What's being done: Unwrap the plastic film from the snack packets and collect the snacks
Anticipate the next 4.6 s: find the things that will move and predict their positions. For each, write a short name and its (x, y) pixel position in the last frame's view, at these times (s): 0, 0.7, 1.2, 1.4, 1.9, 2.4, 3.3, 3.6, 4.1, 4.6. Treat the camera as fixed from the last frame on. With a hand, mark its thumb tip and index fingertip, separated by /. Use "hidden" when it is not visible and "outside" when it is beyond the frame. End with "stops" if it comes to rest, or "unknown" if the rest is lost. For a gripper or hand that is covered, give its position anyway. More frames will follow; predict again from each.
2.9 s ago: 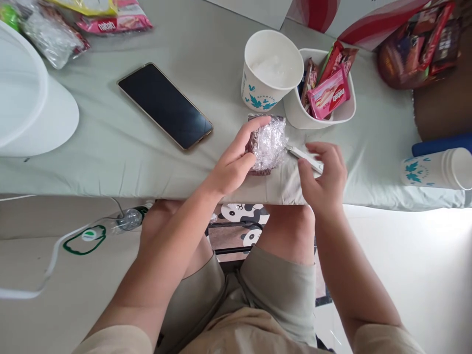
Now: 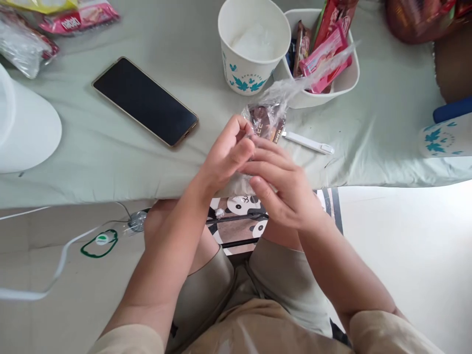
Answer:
brown cocoa snack packets: (267, 123) (267, 144) (278, 145) (273, 152) (288, 159) (281, 167) (297, 156) (335, 149) (334, 55) (319, 62)
clear plastic film: (273, 110) (265, 144) (288, 142) (286, 138) (286, 133) (277, 150) (213, 109) (210, 124) (208, 113) (218, 123)
left hand: (260, 137)/(249, 143) (250, 118)/(251, 139) (314, 86)/(303, 118) (337, 68)/(335, 101) outside/(311, 31) (316, 52)/(300, 103) outside/(109, 22) outside/(101, 18) outside outside/(152, 14)
right hand: (253, 178)/(238, 181) (286, 138)/(277, 134) (275, 145)/(271, 124) (291, 150)/(267, 127) (284, 152)/(276, 144) (279, 171)/(270, 153) (298, 151)/(287, 130) (336, 148)/(333, 132) (352, 59)/(378, 29) (316, 80)/(337, 47)

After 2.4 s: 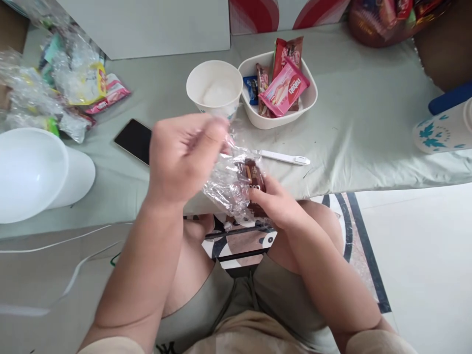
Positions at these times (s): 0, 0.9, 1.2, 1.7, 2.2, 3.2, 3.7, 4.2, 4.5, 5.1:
brown cocoa snack packets: (253, 185) (262, 175) (292, 168) (287, 86) (279, 91) (266, 95) stops
clear plastic film: (230, 177) (182, 152) (187, 160) (177, 157) (187, 161) (198, 162) (236, 162) (221, 148) (209, 150) (204, 156)
left hand: (226, 116)/(228, 147) (97, 80)/(115, 114) (96, 90)/(109, 115) (109, 76)/(122, 107) (116, 75)/(133, 109) (145, 89)/(155, 119) (211, 153)/(190, 162) (151, 125)/(143, 132) (130, 120)/(125, 133) (98, 120)/(100, 121)
right hand: (242, 191)/(239, 175) (255, 174)/(253, 154) (289, 167)/(290, 152) (300, 88)/(317, 61) (280, 105)/(292, 77) (252, 137)/(242, 153) (305, 111)/(284, 139) (315, 114)/(296, 134) (303, 120)/(286, 141) (291, 131)/(283, 143)

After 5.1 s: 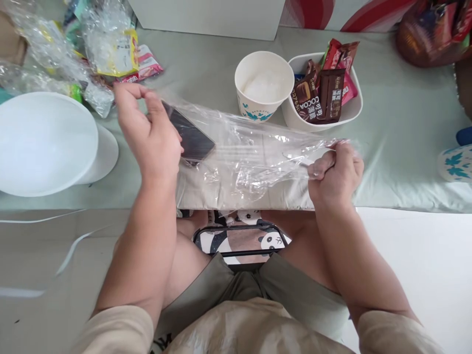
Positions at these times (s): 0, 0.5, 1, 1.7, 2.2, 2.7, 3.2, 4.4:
clear plastic film: (247, 152) (219, 148) (251, 163) (252, 164) (252, 160) (243, 149) (251, 150) (263, 145)
left hand: (143, 96)/(149, 98) (168, 98)/(169, 106) (167, 102)/(162, 106) (204, 144)/(187, 99) (201, 138)/(183, 105) (179, 115)/(171, 101) (171, 83)/(161, 92) (237, 116)/(241, 135)
right hand: (338, 139)/(327, 150) (254, 194)/(248, 168) (360, 122)/(322, 144) (324, 139)/(326, 125) (305, 167)/(321, 131) (314, 150)/(317, 140) (330, 144)/(331, 151) (284, 138)/(284, 150)

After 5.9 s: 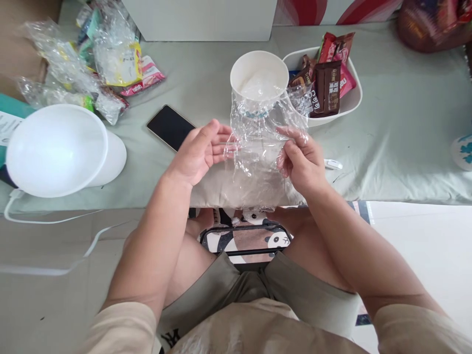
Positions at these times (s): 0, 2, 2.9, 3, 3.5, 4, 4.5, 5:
clear plastic film: (264, 146) (250, 166) (247, 152) (252, 147) (263, 141) (256, 154) (258, 156) (251, 155)
left hand: (228, 114)/(228, 137) (227, 148)/(230, 141) (225, 131)/(217, 113) (241, 147)/(225, 108) (223, 126)/(214, 120) (251, 166)/(256, 154) (251, 158)/(248, 157) (252, 140)/(253, 154)
right hand: (284, 140)/(272, 132) (283, 150)/(281, 135) (268, 145)/(270, 142) (274, 141)/(276, 131) (273, 145)/(277, 147) (268, 156)/(282, 129) (263, 154)/(268, 141) (251, 180)/(247, 160)

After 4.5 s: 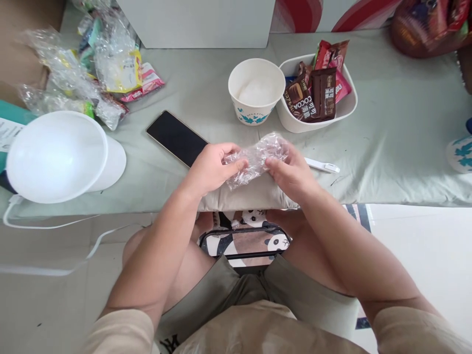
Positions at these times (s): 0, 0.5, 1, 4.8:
left hand: (249, 163)/(246, 161) (250, 145)/(251, 159) (255, 164)/(256, 147) unknown
right hand: (261, 159)/(266, 146) (249, 184)/(245, 165) (271, 146)/(271, 154) unknown

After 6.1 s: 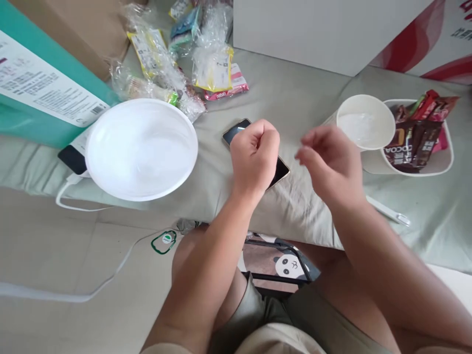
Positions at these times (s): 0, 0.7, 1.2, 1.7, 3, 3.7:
white utility knife: (386, 210) (386, 210) (386, 210) (386, 210) (352, 198) (371, 189)
film-wrapped yellow snack packet: (212, 69) (222, 52) (325, 177) (332, 185) (349, 173) (346, 197)
left hand: (271, 131)/(267, 154) (232, 106)/(235, 133) (331, 168)/(325, 154) (325, 196)/(336, 176) (350, 180)/(324, 174) (339, 177)/(327, 166)
right hand: (298, 146)/(302, 142) (249, 69)/(239, 44) (326, 210)/(320, 190) (364, 199)/(358, 188) (340, 196)/(343, 211) (362, 194)/(371, 187)

